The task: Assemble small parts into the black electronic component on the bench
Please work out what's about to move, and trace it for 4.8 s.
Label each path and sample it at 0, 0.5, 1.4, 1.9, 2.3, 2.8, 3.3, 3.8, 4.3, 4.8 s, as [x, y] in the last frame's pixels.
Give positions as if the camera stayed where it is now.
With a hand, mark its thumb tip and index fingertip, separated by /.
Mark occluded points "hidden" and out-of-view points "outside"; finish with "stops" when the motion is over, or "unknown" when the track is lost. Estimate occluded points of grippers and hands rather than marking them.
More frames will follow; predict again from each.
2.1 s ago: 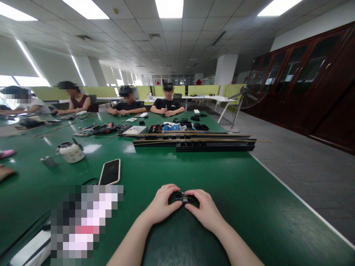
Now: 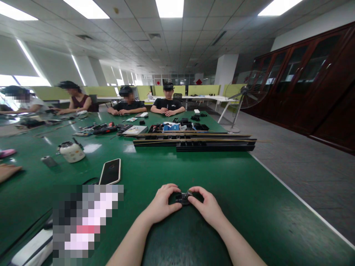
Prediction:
small metal part: [189, 194] [192, 189] [197, 185] [198, 183] [199, 184] [199, 184] [198, 184] [196, 184] [188, 193] [186, 200]
right hand: [190, 197]/[188, 192] [192, 193]/[192, 188] [198, 185]/[198, 181] [201, 184]/[200, 180] [202, 183]/[200, 180] [201, 184]/[200, 180] [200, 185]/[200, 180] [196, 187]/[196, 182] [191, 196]/[188, 189] [187, 205]/[183, 198]

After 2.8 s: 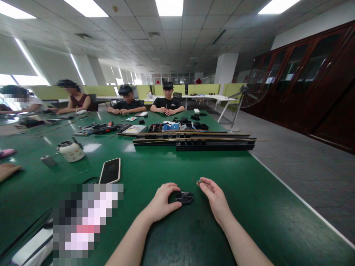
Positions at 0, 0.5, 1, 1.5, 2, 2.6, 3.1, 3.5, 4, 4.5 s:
small metal part: [199, 183] [198, 183] [196, 183] [188, 192] [186, 199] stops
left hand: [179, 205]/[181, 192] [180, 205]/[181, 192] [180, 205]/[181, 191] [180, 205]/[181, 192] [180, 205]/[181, 192] [180, 205]/[181, 191] [180, 204]/[181, 191] [178, 195]/[178, 182] [211, 240]/[212, 206] unknown
right hand: [201, 183]/[200, 179] [199, 184]/[200, 179] [196, 186]/[196, 181] [190, 195]/[188, 188] [187, 204]/[183, 197] [189, 205]/[185, 191] stops

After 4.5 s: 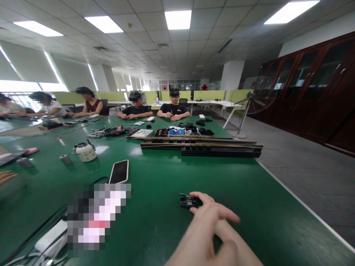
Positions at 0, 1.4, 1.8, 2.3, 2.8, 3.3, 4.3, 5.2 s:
small metal part: [189, 203] [190, 203] [190, 203] [192, 197] [201, 188] [206, 185] [208, 184] [203, 186]
right hand: [195, 209]/[189, 196] [191, 208]/[188, 202] [191, 207]/[189, 202] [195, 199]/[192, 195] [202, 190]/[202, 185] [208, 186]/[206, 182] [210, 185]/[209, 182] [203, 187]/[203, 184]

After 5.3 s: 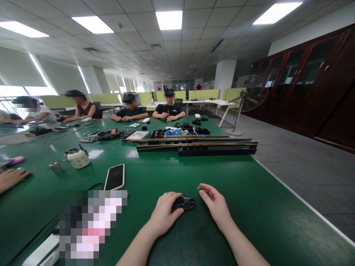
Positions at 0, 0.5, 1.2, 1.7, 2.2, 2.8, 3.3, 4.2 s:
small metal part: [199, 188] [188, 201] [188, 205] [188, 205] [187, 204] [187, 201] [187, 202] [188, 206]
right hand: [200, 191]/[199, 186] [190, 205]/[187, 199] [191, 212]/[185, 200] [192, 210]/[188, 196] [192, 209]/[188, 196] [192, 207]/[188, 195] [195, 209]/[188, 195] [203, 196]/[201, 187]

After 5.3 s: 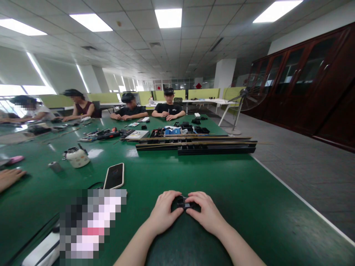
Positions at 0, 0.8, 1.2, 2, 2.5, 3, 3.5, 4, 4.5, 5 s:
small metal part: [187, 205] [191, 195] [195, 190] [199, 186] stops
right hand: [188, 211]/[184, 204] [192, 199]/[191, 193] [194, 195]/[194, 190] [201, 188]/[201, 184] stops

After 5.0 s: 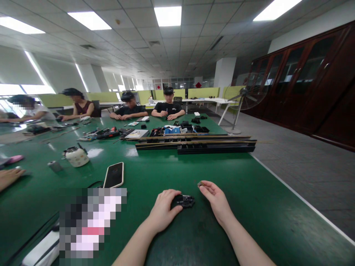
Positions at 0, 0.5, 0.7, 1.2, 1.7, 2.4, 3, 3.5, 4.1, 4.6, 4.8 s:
small metal part: [199, 184] [198, 184] [197, 185] [192, 191] [187, 200] [187, 202] [186, 202] [186, 200] stops
right hand: [200, 186]/[201, 183] [199, 187]/[199, 183] [198, 188]/[198, 183] [193, 194]/[192, 189] [188, 205]/[186, 199] [190, 209]/[186, 199] [190, 208]/[186, 195] [190, 207]/[187, 195] stops

